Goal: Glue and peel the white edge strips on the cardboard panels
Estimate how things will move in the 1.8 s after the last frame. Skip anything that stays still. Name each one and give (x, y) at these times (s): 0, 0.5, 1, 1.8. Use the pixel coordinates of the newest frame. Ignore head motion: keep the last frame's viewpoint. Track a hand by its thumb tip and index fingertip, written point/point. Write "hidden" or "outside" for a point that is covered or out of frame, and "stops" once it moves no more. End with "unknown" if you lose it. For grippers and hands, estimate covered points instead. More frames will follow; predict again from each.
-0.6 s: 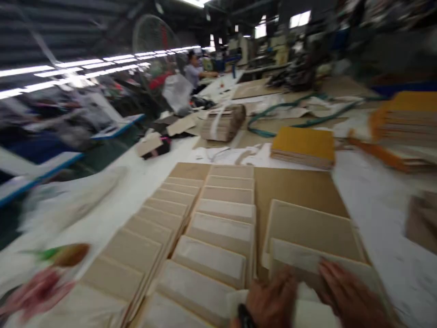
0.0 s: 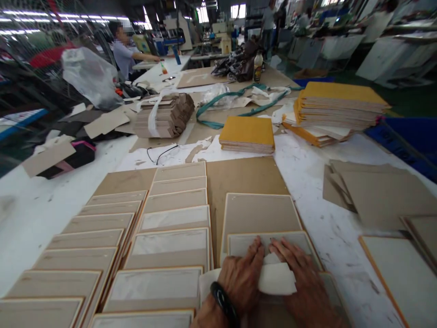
bunch of white backing strips: (272, 277) (251, 269) (230, 259) hidden
left hand: (253, 279)/(264, 246) (228, 279)/(245, 243) (221, 269)/(229, 239) unknown
right hand: (287, 274)/(271, 249) (298, 270)/(293, 246) (331, 274)/(328, 249) outside/(383, 326)

